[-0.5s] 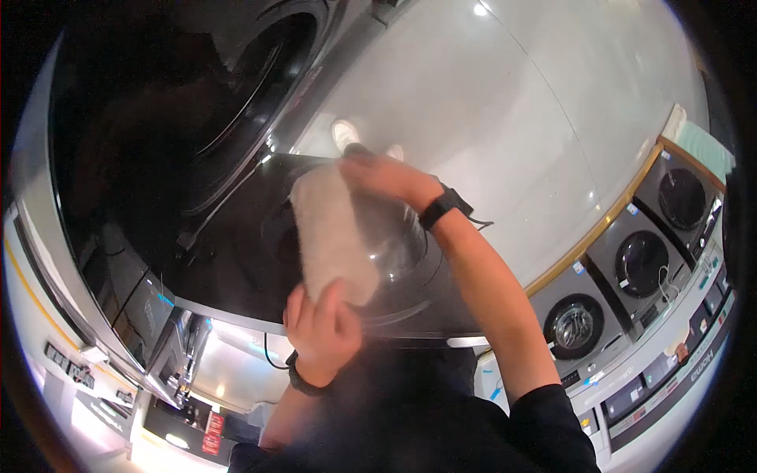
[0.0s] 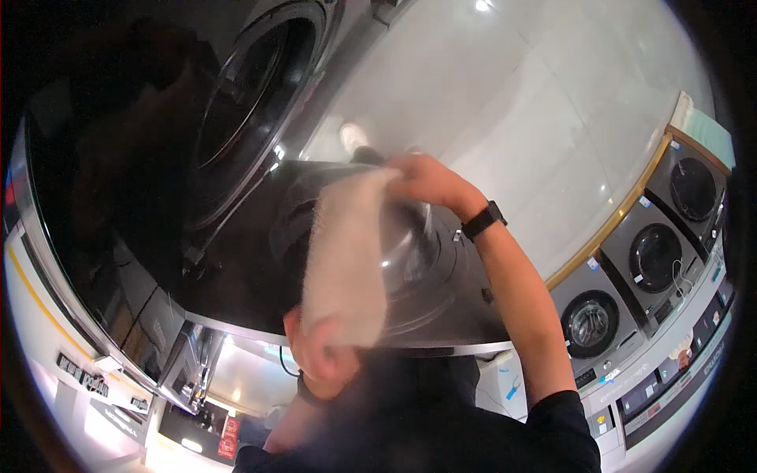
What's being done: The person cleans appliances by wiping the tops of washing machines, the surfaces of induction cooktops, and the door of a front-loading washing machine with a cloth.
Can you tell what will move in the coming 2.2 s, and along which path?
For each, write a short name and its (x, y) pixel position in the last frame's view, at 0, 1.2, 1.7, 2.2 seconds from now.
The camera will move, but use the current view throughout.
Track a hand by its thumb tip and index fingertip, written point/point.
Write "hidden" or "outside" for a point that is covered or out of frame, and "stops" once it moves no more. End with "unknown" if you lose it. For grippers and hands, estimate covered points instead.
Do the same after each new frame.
beige cleaning cloth: (347, 259) (373, 267) (372, 274) (369, 274)
left hand: (330, 331)/(334, 318) (366, 346)/(366, 337) (366, 348)/(366, 340) (363, 352)/(365, 341)
right hand: (389, 191)/(383, 175) (354, 197)/(364, 193) (355, 211)/(361, 201) (350, 209)/(358, 201)

